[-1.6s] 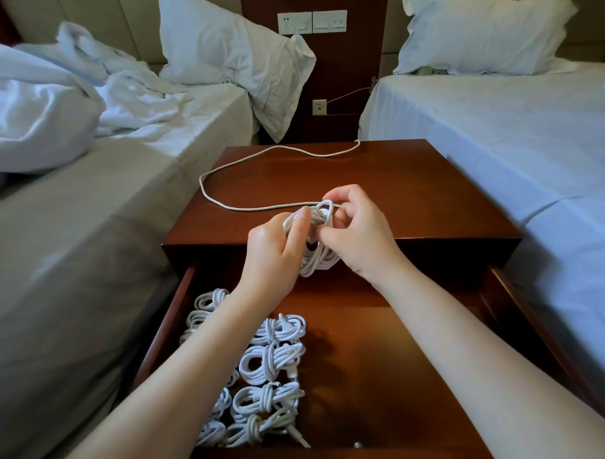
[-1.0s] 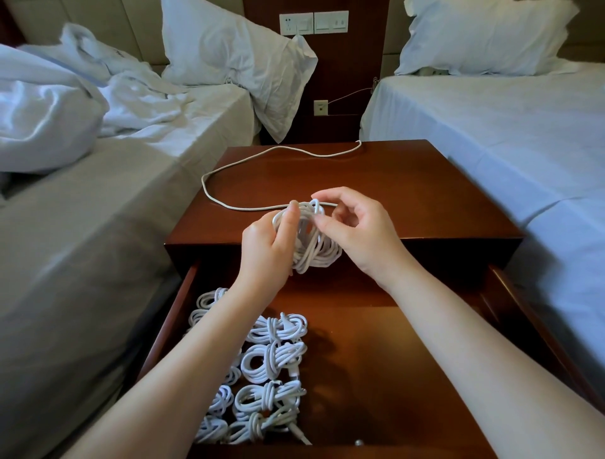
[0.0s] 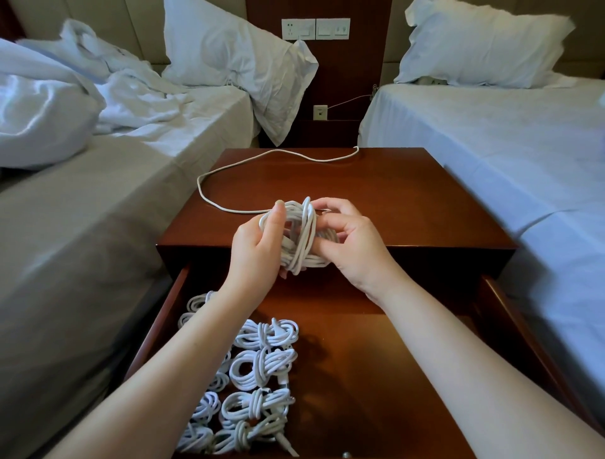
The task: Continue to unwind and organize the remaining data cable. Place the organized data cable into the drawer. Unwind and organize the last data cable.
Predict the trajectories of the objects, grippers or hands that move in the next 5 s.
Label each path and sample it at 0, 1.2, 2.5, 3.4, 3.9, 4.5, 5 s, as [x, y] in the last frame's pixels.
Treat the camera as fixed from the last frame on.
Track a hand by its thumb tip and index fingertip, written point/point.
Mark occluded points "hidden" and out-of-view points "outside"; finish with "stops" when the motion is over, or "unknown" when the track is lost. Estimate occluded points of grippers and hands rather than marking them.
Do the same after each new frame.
large coiled white cable: [298, 235] [288, 237] [265, 299] [292, 283] stops
short white USB cable: [208, 174] [208, 174] [208, 174] [212, 173] [212, 175] [218, 171] [239, 183]
left hand: [278, 199]/[294, 227] [261, 196]/[274, 212] [252, 269]/[239, 296] [318, 189]/[319, 215] [327, 195]/[323, 223] [317, 176]/[325, 196] [370, 189]/[353, 215]
right hand: [300, 234]/[295, 225] [279, 256]/[296, 200] [269, 293]/[276, 266] [341, 214]/[346, 210] [358, 205]/[356, 206] [362, 188]/[350, 182] [370, 184]/[359, 184]

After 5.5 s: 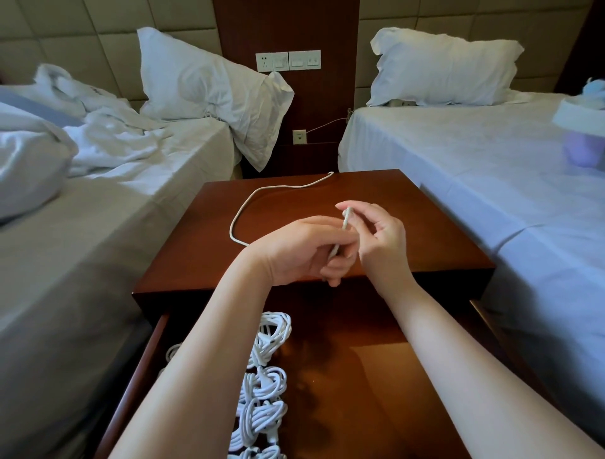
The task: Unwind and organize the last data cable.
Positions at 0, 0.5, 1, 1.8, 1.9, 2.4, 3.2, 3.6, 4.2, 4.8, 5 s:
short white USB cable: [233, 227] [233, 230] [302, 266] [334, 254] [338, 255] [330, 223] [293, 222] [295, 244] [321, 242] [309, 218] [307, 213]
left hand: [358, 240]/[348, 255] [290, 171]/[309, 179] [276, 190]/[291, 201] [329, 233]/[327, 259] [329, 241]/[332, 266] [351, 230]/[355, 253] [284, 181]/[303, 197] [291, 207]/[301, 224] [338, 241]/[324, 261] [321, 189]/[325, 206] [304, 181]/[324, 199]
right hand: [348, 214]/[336, 208] [286, 248]/[293, 276] [312, 232]/[322, 246] [338, 212]/[338, 209] [340, 210]/[340, 209] [334, 216]/[319, 205] [307, 249]/[312, 265] [330, 239]/[336, 248] [338, 221]/[332, 206] [298, 252]/[304, 273] [296, 251]/[310, 269]

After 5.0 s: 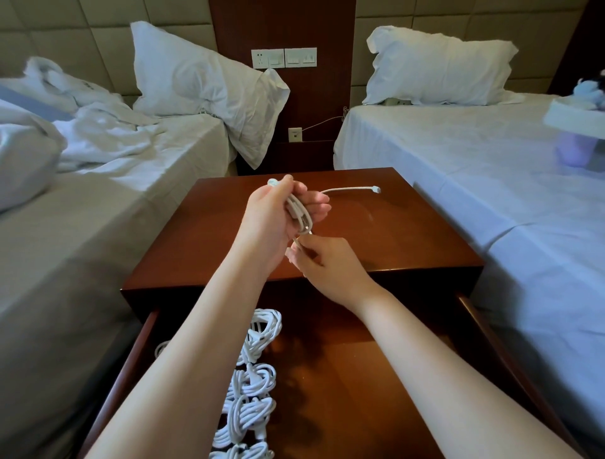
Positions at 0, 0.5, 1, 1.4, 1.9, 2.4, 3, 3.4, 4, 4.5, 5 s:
short white USB cable: [299, 210] [289, 244] [308, 244] [309, 245] [320, 234] [326, 236] [291, 228] [276, 209] [273, 209] [277, 208] [317, 284]
left hand: [295, 178]/[314, 195] [280, 194]/[294, 216] [317, 194]/[317, 261] [329, 195]/[319, 266] [329, 225]/[322, 221] [310, 210]/[315, 231] [259, 201]/[273, 226] [239, 185]/[265, 205] [242, 179]/[266, 204] [244, 181]/[264, 209] [314, 246]/[312, 278]
right hand: [287, 248]/[300, 266] [307, 239]/[314, 237] [313, 236]/[315, 226] [317, 234]/[317, 234] [335, 218]/[336, 233] [341, 213]/[343, 238] [324, 225]/[322, 238] [300, 246]/[306, 270] [338, 223]/[342, 252] [299, 261]/[307, 284] [313, 251]/[323, 261]

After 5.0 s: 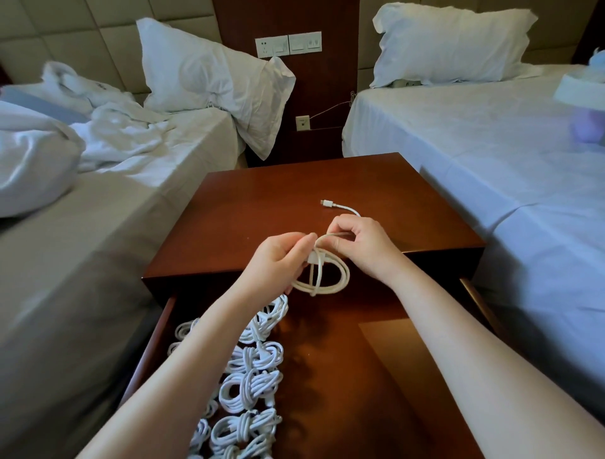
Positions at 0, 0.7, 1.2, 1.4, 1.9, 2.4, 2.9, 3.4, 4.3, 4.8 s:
short white USB cable: [318, 269] [269, 254] [253, 242] [259, 235] [310, 278] [299, 267] [259, 239] [271, 241] [292, 254] [265, 245]
left hand: [313, 233]/[313, 263] [248, 229]/[248, 261] [220, 215]/[240, 245] [226, 208]/[253, 230] [299, 237]/[293, 273] [284, 233]/[276, 267] [225, 214]/[237, 248] [252, 223]/[275, 245] [275, 232]/[287, 257] [239, 222]/[252, 253]
right hand: [314, 237]/[324, 247] [281, 247]/[293, 264] [270, 278]/[271, 289] [276, 267]/[272, 283] [301, 245]/[311, 262] [306, 225]/[310, 248] [270, 259]/[274, 281] [273, 257]/[268, 241] [294, 229]/[294, 248] [285, 243]/[281, 247]

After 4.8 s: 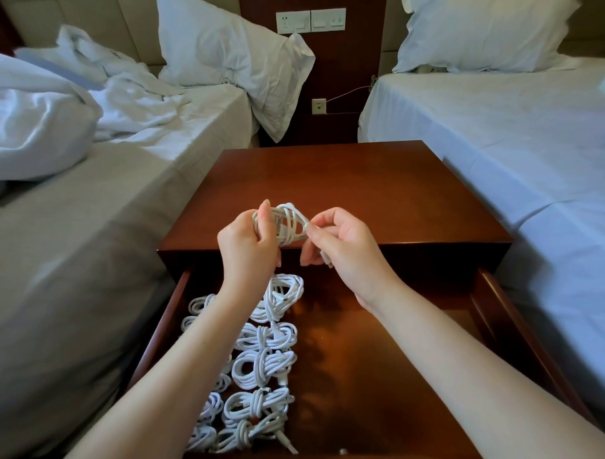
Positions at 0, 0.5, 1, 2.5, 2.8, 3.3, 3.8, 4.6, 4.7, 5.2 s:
short white USB cable: [287, 224] [289, 231] [284, 229] [310, 246] [311, 252] [313, 247] [314, 251] [308, 248] [307, 248] [293, 230]
left hand: [262, 198]/[272, 232] [269, 207]/[281, 227] [260, 199]/[263, 237] [290, 223]/[281, 258] [295, 226]/[286, 260] [293, 221]/[286, 255] [298, 222]/[287, 255] [291, 220]/[285, 256] [290, 220]/[285, 252] [265, 204]/[273, 236]
right hand: [308, 223]/[303, 227] [313, 226]/[307, 233] [291, 246]/[300, 250] [312, 225]/[310, 229] [306, 236]/[310, 241] [314, 223]/[318, 227] [312, 230]/[318, 236] [313, 239]/[314, 233] [310, 238]/[312, 232] [312, 251]/[308, 251]

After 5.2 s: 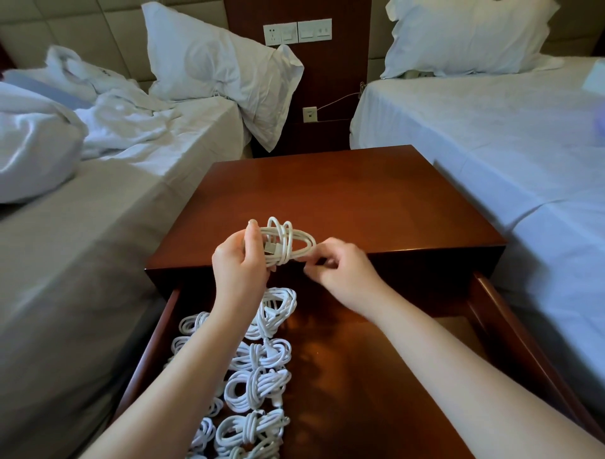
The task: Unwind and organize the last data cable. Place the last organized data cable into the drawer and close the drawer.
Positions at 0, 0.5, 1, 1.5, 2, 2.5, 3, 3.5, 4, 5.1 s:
short white USB cable: [283, 243] [289, 247] [281, 242] [277, 244] [298, 253] [320, 344] [323, 446] outside stops
dark wooden drawer: [334, 376] [334, 376] [334, 376] [334, 376] [334, 376] [334, 376] [334, 376] [334, 376] [334, 376] [324, 281]
left hand: [252, 218]/[262, 250] [257, 219]/[272, 249] [250, 214]/[262, 246] [243, 214]/[265, 245] [270, 223]/[290, 252] [287, 276]/[287, 300] [308, 310]/[304, 323] [294, 338]/[293, 342] [287, 406]/[284, 401] [293, 272]/[265, 231]
right hand: [303, 263]/[298, 264] [288, 255]/[288, 249] [284, 257]/[284, 254] [282, 273]/[291, 273] [290, 267]/[295, 222] [309, 353]/[309, 314] outside/[305, 404] outside/[303, 398] outside/[322, 420] [329, 271]/[357, 220]

